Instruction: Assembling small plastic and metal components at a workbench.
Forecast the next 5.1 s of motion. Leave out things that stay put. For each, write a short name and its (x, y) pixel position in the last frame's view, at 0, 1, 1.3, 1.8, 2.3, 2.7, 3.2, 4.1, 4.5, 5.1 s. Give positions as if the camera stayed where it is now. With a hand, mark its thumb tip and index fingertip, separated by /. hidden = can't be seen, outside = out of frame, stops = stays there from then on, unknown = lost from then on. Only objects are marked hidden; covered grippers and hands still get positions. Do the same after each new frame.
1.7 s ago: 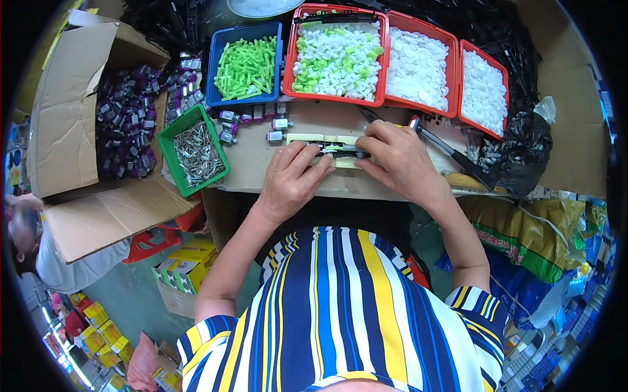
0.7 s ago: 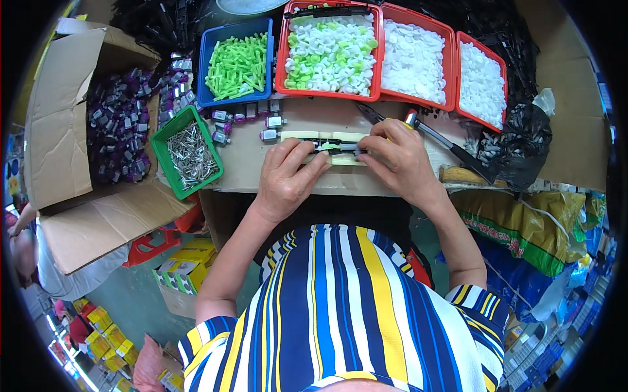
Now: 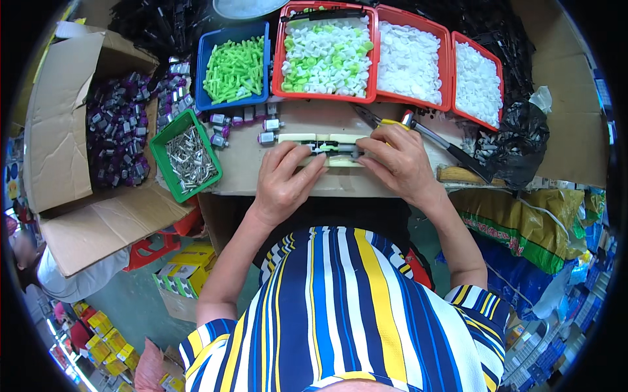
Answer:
black plastic housing cover: hidden outside outside (326, 54) (321, 118) (325, 145) (319, 147) (324, 145) stops
small yellow-faced mallet: (447, 146) (447, 146) (447, 146) (447, 146) (447, 146) (447, 146) (447, 146) (447, 144) (437, 168) (391, 169)
left hand: (318, 171)/(321, 158) (289, 162)/(293, 152) (294, 149)/(297, 138) (268, 77)/(279, 64) (291, 125)/(292, 106) (270, 149)/(250, 116) (271, 155)/(260, 131) (313, 167)/(324, 149) stops
right hand: (366, 159)/(364, 143) outside outside (381, 53)/(381, 42) (348, 137)/(344, 109) (344, 159)/(342, 135) (340, 160)/(336, 140) (449, 151)/(448, 137) (437, 172)/(434, 153) (397, 178)/(389, 145)

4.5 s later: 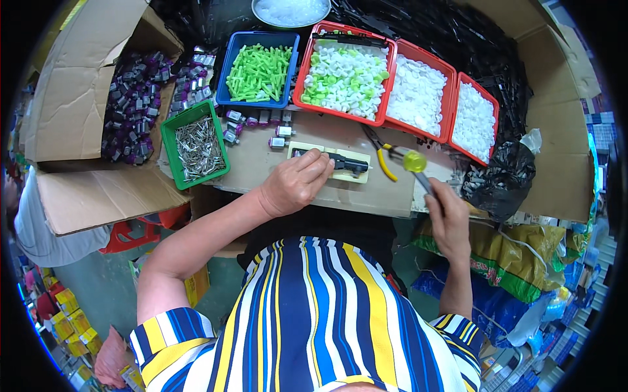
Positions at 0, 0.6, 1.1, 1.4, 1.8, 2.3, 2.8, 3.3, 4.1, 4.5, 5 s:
black housing half with motor and gears: (332, 164) (332, 164) (332, 164) (332, 164) (332, 164) (332, 164) (332, 164) (332, 164) (332, 164) (310, 130) (319, 161)
black plastic housing cover: (334, 160) (334, 160) (334, 160) (334, 160) (334, 160) (334, 160) (334, 160) (334, 160) (334, 160) (314, 132) (315, 164)
small yellow-faced mallet: (432, 192) (391, 188) (392, 183) (370, 174) (364, 169) (376, 176) (410, 191) (418, 203) (440, 177) (445, 181) (445, 181)
left hand: (314, 178)/(331, 161) (317, 179)/(331, 163) (330, 192)/(339, 170) (332, 190)/(342, 169) (331, 190)/(340, 172) (316, 180)/(323, 165) (318, 177)/(324, 164) (314, 176)/(320, 165) (332, 168)/(338, 152) (306, 120)/(319, 104) (333, 169)/(340, 144)
right hand: (430, 197)/(430, 179) (393, 198)/(391, 167) (394, 192)/(388, 163) (375, 178)/(368, 147) (372, 175)/(359, 146) (379, 180)/(373, 148) (408, 193)/(408, 166) (404, 198)/(408, 170) (428, 174)/(436, 162) (385, 166)/(389, 154) (401, 165)/(404, 160)

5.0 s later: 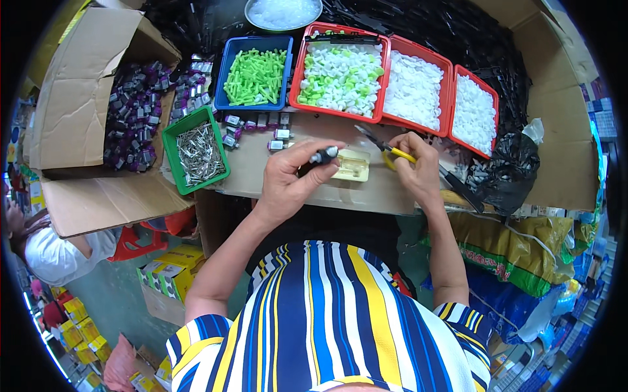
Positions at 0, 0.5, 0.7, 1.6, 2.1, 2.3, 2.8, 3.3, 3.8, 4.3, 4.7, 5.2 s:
black housing half with motor and gears: (318, 160) (350, 167) (334, 160) (334, 211) (321, 193) (326, 195) (247, 223) hidden hidden hidden hidden hidden
black plastic housing cover: (315, 164) (346, 171) (330, 165) (332, 208) (317, 194) (323, 195) (247, 223) hidden hidden hidden hidden hidden
yellow-handled pliers: (385, 148) (392, 144) (401, 163) (384, 211) (367, 197) (374, 203) (379, 164) (373, 143) stops
black plastic housing half: (341, 39) (341, 39) (341, 39) (341, 39) (341, 39) (341, 39) (341, 39) (341, 39) (350, 38) (359, 111) (346, 144) (322, 158)
left hand: (333, 167)/(339, 142) (368, 179)/(377, 160) (354, 168)/(360, 144) (338, 214)/(347, 228) (330, 208)/(335, 200) (339, 212)/(339, 202) (252, 230)/(248, 220) (298, 185)/(296, 176) (338, 46)/(338, 40) (347, 133)/(350, 123) (343, 165)/(348, 150) (302, 172)/(305, 160)
right hand: (402, 162)/(405, 157) (384, 178)/(369, 153) (397, 189)/(388, 177) (391, 212)/(396, 211) (386, 208)/(380, 198) (383, 211)/(377, 202) (389, 181)/(386, 167) (383, 159)/(385, 144) (393, 139)/(393, 131) (366, 144)/(362, 128) (361, 165)/(358, 151) (353, 178)/(343, 165)

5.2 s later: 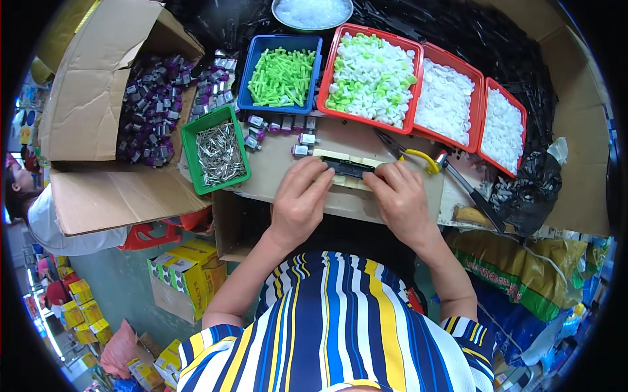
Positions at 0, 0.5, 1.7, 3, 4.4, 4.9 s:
small silver motor with purple cap: (300, 150) (300, 150) (327, 141) (331, 166) (319, 167) (324, 165)
left hand: (326, 181)/(331, 169) (330, 187)/(333, 173) (290, 176)/(284, 159) (328, 182)/(324, 163) (313, 163)/(302, 163) (323, 170)/(314, 166)
right hand: (378, 191)/(369, 177) (378, 189)/(368, 176) (332, 153)/(334, 137) (342, 169)/(340, 155) (332, 169)/(332, 157) (339, 173)/(335, 161)

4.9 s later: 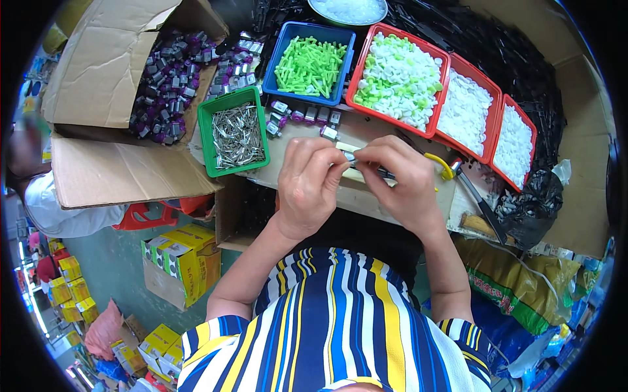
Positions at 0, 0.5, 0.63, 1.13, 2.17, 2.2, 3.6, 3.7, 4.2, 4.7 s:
left hand: (346, 162)/(338, 157) (356, 175)/(345, 167) (360, 175)/(349, 155) (362, 186)/(363, 167) (359, 191)/(361, 169) (360, 189)/(361, 164) (355, 189)/(363, 171) stops
right hand: (361, 167)/(360, 155) (367, 174)/(370, 163) (370, 179)/(370, 170) (369, 181)/(373, 172) (376, 172)/(378, 165) (375, 173)/(377, 166) (375, 167)/(376, 160) stops

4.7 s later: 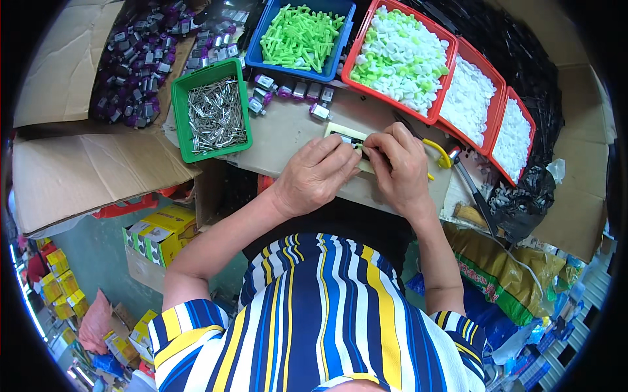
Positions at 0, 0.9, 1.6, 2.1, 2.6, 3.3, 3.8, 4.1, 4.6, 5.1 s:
small white plastic gear: hidden hidden hidden hidden hidden hidden (408, 127) (384, 134) (357, 149) (354, 154)
thin metal axle pin: hidden hidden hidden hidden hidden hidden hidden (236, 113) (352, 156) (348, 153)
left hand: (349, 171)/(359, 153) (342, 167)/(350, 156) (345, 169)/(356, 152) (349, 170)/(359, 151) (312, 145)/(317, 124) (216, 112)/(213, 107) (225, 106)/(226, 97) (232, 113)/(228, 111) (346, 162)/(341, 158) (345, 156)/(336, 153)
right hand: (368, 152)/(372, 146) (366, 150)/(370, 144) (368, 152)/(370, 145) (370, 150)/(373, 144) (464, 99)/(464, 94) (472, 96)/(474, 91) (414, 132)/(412, 124) (389, 137)/(387, 129) (362, 153)/(364, 150) (361, 167)/(364, 160)

